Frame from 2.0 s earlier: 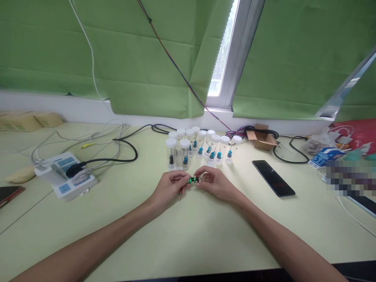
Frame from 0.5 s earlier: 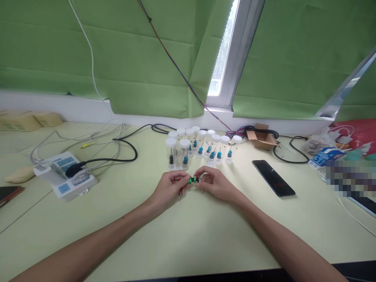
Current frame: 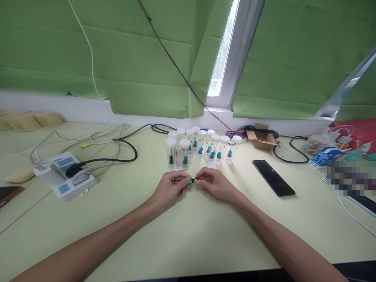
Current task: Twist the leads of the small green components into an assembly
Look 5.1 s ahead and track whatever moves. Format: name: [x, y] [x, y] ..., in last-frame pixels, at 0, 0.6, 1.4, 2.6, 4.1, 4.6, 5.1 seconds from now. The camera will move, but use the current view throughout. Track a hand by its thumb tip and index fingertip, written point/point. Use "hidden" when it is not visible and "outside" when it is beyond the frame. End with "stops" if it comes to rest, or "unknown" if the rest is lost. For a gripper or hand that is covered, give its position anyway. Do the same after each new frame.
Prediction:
right hand: [196, 182]/[196, 182] [196, 181]/[197, 182] [196, 178]/[202, 191] [196, 177]/[195, 182] [194, 184]/[197, 187] [195, 177]/[203, 195] [196, 184]/[195, 178]

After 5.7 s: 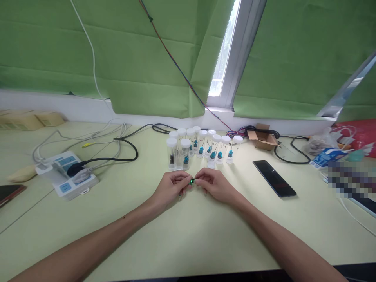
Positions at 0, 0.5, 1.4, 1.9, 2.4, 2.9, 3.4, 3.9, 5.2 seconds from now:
right hand: [196, 181]/[196, 182] [197, 175]/[206, 191] [194, 181]/[196, 183] [195, 181]/[195, 181] [196, 183]/[196, 180] [196, 184]/[197, 184] [196, 183]/[195, 180] [197, 183]/[196, 182] [194, 190]/[197, 190]

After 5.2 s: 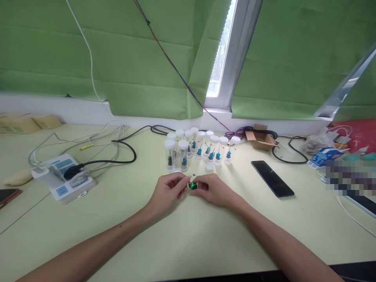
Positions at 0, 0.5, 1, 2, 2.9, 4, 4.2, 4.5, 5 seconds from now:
small green metal component with thin lead: [193, 186] [189, 186] [187, 185] [187, 181] [187, 182] [195, 177] [201, 169] [203, 168] [196, 173]
clear uncapped plastic tube: [177, 161] [177, 161] [177, 161] [175, 162] [176, 164] [181, 175] [185, 175] stops
left hand: [191, 178]/[189, 189] [191, 178]/[191, 187] [190, 180]/[193, 184] [178, 168]/[170, 166] [181, 169]/[173, 167] [181, 181]/[182, 177] [179, 185]/[182, 183] stops
right hand: [192, 192]/[195, 191] [193, 189]/[194, 188] [196, 186]/[196, 186] [210, 162]/[209, 167] [189, 178]/[186, 173] [207, 164]/[200, 164] [217, 157]/[210, 157] [220, 155]/[213, 154] [211, 159]/[207, 163]

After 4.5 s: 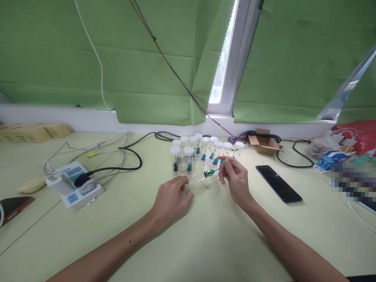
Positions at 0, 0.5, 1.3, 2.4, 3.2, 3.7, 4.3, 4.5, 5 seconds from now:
small green metal component with thin lead: [209, 173] [203, 178] [195, 184] [194, 185] [190, 184] [187, 187] [189, 191] stops
clear uncapped plastic tube: [193, 180] [192, 181] [195, 184] [195, 184] [195, 183] [194, 185] [196, 189] [197, 190] [196, 193]
left hand: [185, 192]/[187, 191] [185, 192]/[187, 190] [185, 193]/[188, 192] [186, 193]/[189, 190] [185, 191]/[189, 188] [185, 192]/[189, 188] [186, 195]/[192, 191] [187, 197]/[192, 193] [188, 199]/[194, 193]
right hand: [226, 160]/[219, 160] [217, 164]/[213, 169] [209, 173]/[213, 179] [207, 174]/[211, 178] [209, 172]/[213, 179] [206, 175]/[212, 182] [210, 184]/[207, 187] [210, 189]/[208, 190] [209, 194]/[211, 194]

